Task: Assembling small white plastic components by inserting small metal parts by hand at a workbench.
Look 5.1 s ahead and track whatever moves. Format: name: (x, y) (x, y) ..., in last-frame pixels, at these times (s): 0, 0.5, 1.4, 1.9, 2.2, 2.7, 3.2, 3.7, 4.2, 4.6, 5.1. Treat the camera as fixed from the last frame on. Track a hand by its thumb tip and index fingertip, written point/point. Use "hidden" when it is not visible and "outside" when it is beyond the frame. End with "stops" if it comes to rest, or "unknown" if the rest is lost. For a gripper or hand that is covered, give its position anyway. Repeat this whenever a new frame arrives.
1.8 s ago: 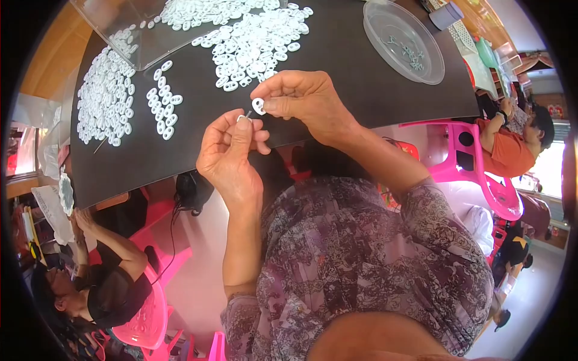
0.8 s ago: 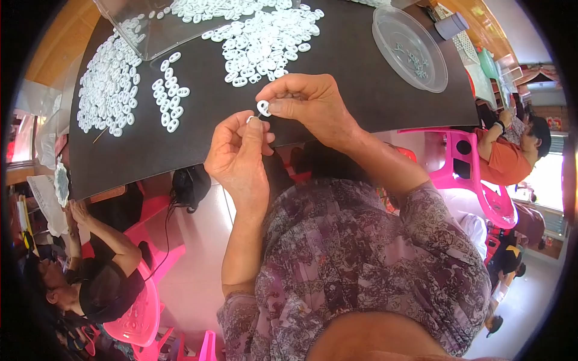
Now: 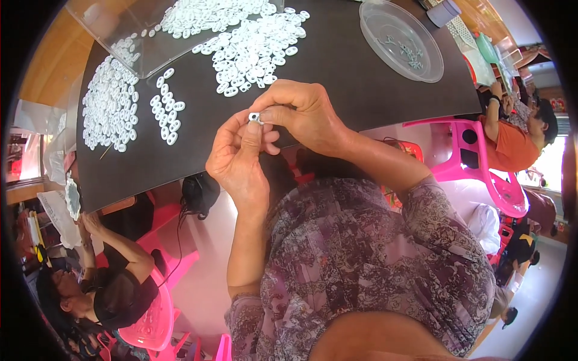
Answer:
white oval plastic cap: (255, 116) (251, 115) (253, 117) (251, 119) (249, 123) (252, 127) (253, 132) (357, 33) hidden hidden hidden
white plastic clip base with metal spring: (256, 123) (253, 123) (254, 125) (250, 126) (248, 128) (251, 132) (253, 135) (356, 38) hidden hidden hidden
white plastic clip base: hidden hidden hidden (270, 96) (270, 96) (270, 96) (270, 96) (276, 93) (285, 95) (292, 97) (310, 89)
left hand: (253, 120)/(250, 111) (240, 117)/(243, 112) (252, 126)/(243, 106) (246, 128)/(238, 113) (242, 131)/(237, 117) (242, 137)/(241, 122) (244, 139)/(241, 124) (267, 109)/(266, 95) (264, 108)/(269, 102) (281, 95)/(278, 94) (303, 97)/(296, 89)
right hand: (264, 111)/(260, 111) (264, 124)/(257, 106) (267, 126)/(259, 106) (260, 132)/(255, 112) (258, 132)/(251, 113) (258, 136)/(256, 115) (258, 137)/(256, 122) (358, 40)/(359, 27) outside (341, 16)/(337, 10) (310, 92)/(306, 94)

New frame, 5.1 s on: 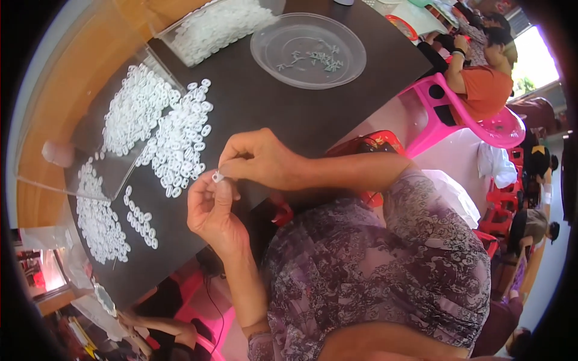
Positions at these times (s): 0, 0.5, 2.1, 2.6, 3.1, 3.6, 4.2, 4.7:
white plastic clip base: (218, 177) (221, 183) (209, 203) (211, 206) (200, 211) stops
small metal spring: hidden hidden (218, 196) (214, 198) (210, 200) (205, 202) (203, 200) (201, 198)
left hand: (222, 178)/(215, 172) (213, 183)/(218, 180) (212, 199)/(213, 194) (214, 201)/(215, 195) (204, 205)/(206, 199) (200, 204)/(202, 198) stops
right hand: (227, 170)/(227, 171) (288, 60)/(287, 57) (221, 191)/(217, 182) (219, 197)/(216, 189) (210, 197)/(206, 191) (207, 198)/(208, 195) (207, 191)/(205, 189) (217, 125)/(212, 123)

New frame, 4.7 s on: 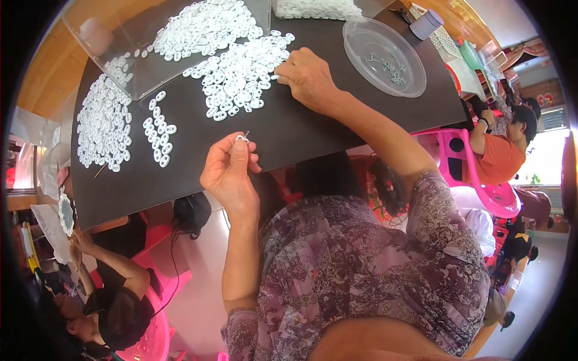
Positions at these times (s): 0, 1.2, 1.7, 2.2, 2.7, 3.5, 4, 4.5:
white plastic clip base: (242, 139) (240, 144) (242, 143) (236, 143) (240, 146) (242, 151) (237, 152) (236, 155)
white oval plastic cap: (275, 78) (248, 131) (245, 137) (235, 138) (238, 139) (238, 142) (234, 143) (234, 148)
left hand: (240, 138)/(241, 135) (239, 143)/(239, 136) (240, 142)/(240, 132) (233, 139)/(232, 131) (231, 144)/(231, 134) (234, 147)/(228, 135) (228, 149)/(225, 136) (228, 153)/(224, 141)
right hand: (283, 78)/(279, 74) (251, 127)/(254, 136) (250, 134)/(255, 138) (246, 144)/(244, 136) (246, 148)/(243, 134) (247, 141)/(241, 134) (246, 156)/(237, 136) (244, 160)/(237, 144)

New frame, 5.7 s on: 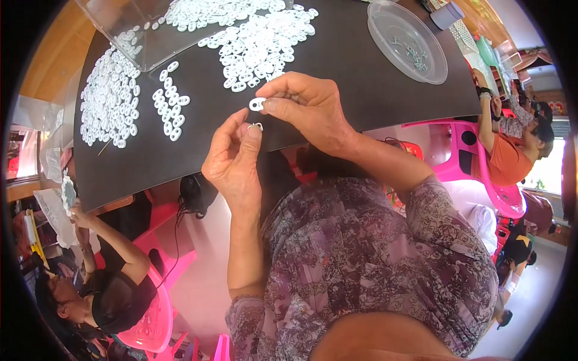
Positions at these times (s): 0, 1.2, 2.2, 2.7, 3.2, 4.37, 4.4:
white oval plastic cap: (258, 104) (267, 92) (261, 96) (261, 96) (259, 99) (303, 71) (303, 71)
left hand: (255, 125)/(243, 111) (267, 106)/(264, 101) (258, 105)/(257, 105) (262, 106)/(259, 104) (260, 109)/(259, 109) (267, 112)/(264, 114) (267, 113)/(264, 115)
right hand: (268, 106)/(262, 98) (279, 93)/(274, 87) (272, 99)/(268, 91) (272, 97)/(268, 89) (272, 100)/(267, 90) (277, 109)/(275, 110) (276, 110)/(275, 110)

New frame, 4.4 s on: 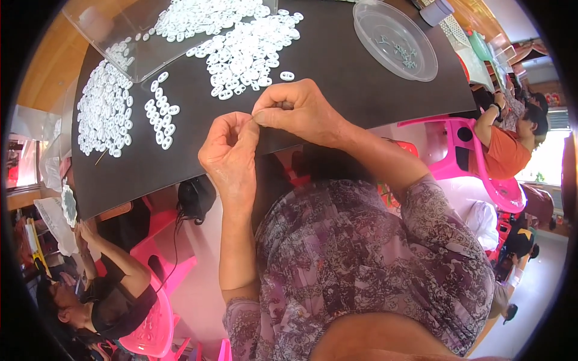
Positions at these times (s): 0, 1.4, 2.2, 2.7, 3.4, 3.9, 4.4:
left hand: (252, 119)/(250, 121) (236, 130)/(230, 122) (240, 134)/(238, 127) (239, 136)/(238, 130) (240, 138)/(240, 131) (235, 137)/(236, 129) (235, 137)/(235, 130)
right hand: (261, 116)/(261, 116) (256, 127)/(258, 129) (254, 132)/(254, 132) (252, 131)/(253, 130) (252, 134)/(254, 134) (248, 133)/(249, 130) (248, 134)/(248, 131)

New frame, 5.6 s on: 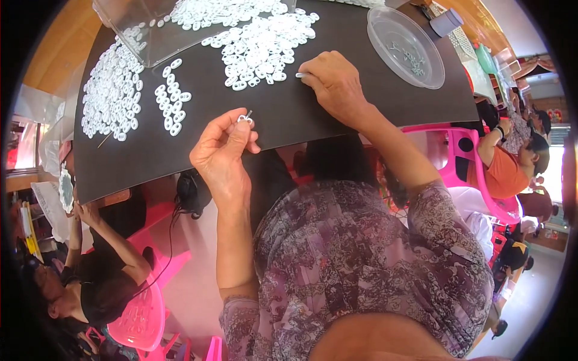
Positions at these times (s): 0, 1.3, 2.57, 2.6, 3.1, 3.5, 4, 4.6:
white oval plastic cap: (301, 75) (283, 101) (264, 109) (264, 107) (257, 105) (253, 108) (250, 115) (250, 119)
right hand: (307, 76)/(307, 71) (289, 107)/(286, 95) (270, 108)/(265, 100) (271, 106)/(266, 99) (266, 105)/(263, 97) (264, 109)/(260, 100) (261, 117)/(257, 109) (262, 119)/(262, 115)

